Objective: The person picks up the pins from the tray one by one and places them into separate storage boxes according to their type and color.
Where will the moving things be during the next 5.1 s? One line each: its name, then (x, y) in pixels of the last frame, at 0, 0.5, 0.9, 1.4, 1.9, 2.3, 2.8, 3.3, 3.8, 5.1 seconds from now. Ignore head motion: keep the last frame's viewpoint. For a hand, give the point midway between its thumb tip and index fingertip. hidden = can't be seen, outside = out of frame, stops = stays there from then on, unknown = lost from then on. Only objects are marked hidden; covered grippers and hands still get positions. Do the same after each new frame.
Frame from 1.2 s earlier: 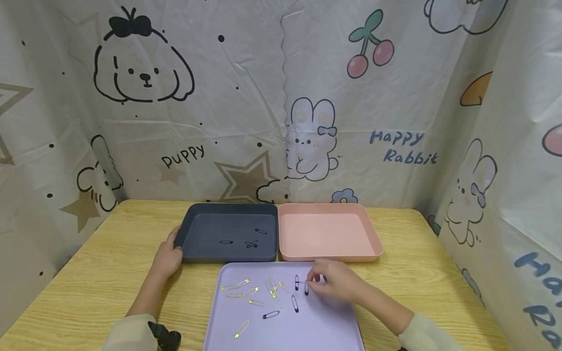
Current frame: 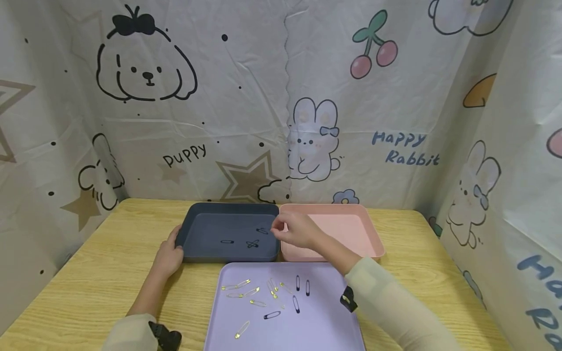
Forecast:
black safety pin: (267, 230) (258, 213) (246, 208) (239, 208) (234, 211) (230, 213) (231, 217) (236, 223) (240, 228) (249, 237)
right hand: (274, 230) (264, 213) (253, 209) (245, 209) (241, 211) (236, 214) (237, 216) (241, 223) (243, 225) (271, 232)

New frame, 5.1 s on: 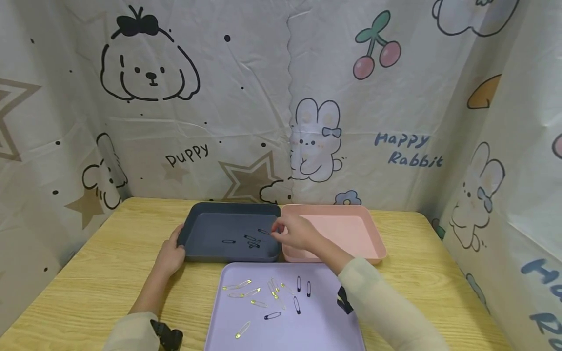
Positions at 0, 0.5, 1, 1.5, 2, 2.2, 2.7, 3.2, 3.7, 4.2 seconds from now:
black safety pin: (309, 289) (309, 289) (309, 289) (309, 289) (307, 284) (304, 283) (298, 272) (276, 247) (248, 239) (231, 238)
right hand: (273, 233) (286, 243) (299, 258) (309, 281) (310, 287) (310, 285) (306, 272) (284, 250) (257, 240) (240, 239)

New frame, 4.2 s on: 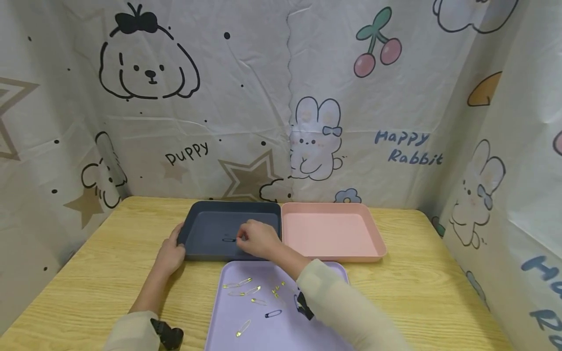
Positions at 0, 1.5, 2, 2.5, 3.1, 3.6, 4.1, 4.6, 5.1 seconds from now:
black safety pin: (231, 237) (229, 251) stops
right hand: (240, 238) (247, 237) (256, 234) (263, 237) (273, 244) (287, 256) (298, 281) (301, 304) (298, 302)

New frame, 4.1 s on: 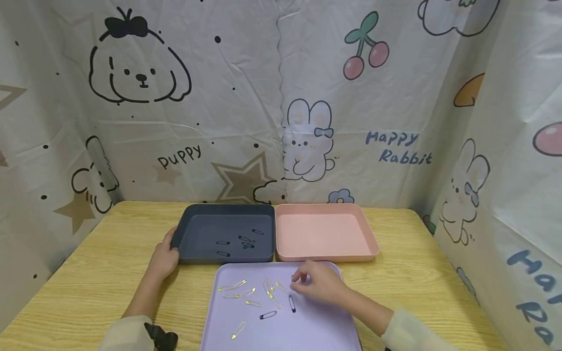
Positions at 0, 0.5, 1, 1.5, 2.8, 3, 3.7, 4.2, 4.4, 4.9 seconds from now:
black safety pin: (292, 303) (292, 304) (287, 302) (288, 292) (262, 216) (260, 213) (257, 212) (258, 214) (257, 215) (260, 225)
right hand: (292, 282) (296, 305) (293, 303) (296, 289) (269, 215) (266, 213) (263, 212) (264, 213) (262, 213) (267, 214)

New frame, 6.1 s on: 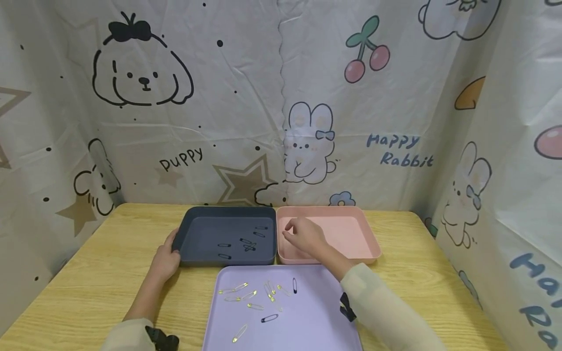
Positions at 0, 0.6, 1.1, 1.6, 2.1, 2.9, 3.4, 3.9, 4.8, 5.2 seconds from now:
black safety pin: (294, 286) (294, 286) (294, 286) (294, 286) (294, 284) (290, 283) (286, 273) (277, 257) (258, 233) (251, 226)
right hand: (285, 231) (294, 243) (300, 259) (298, 276) (295, 285) (298, 281) (294, 272) (284, 257) (267, 233) (260, 227)

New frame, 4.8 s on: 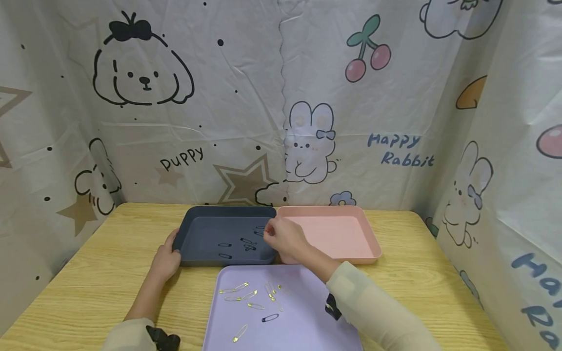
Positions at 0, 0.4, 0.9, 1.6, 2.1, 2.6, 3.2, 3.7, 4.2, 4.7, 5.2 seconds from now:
black safety pin: (259, 233) (251, 226) (242, 223) (233, 221) (236, 225) (241, 233) stops
right hand: (267, 233) (260, 227) (250, 220) (240, 219) (242, 221) (245, 221) (256, 223) (261, 228) (264, 236) (267, 247) (270, 269)

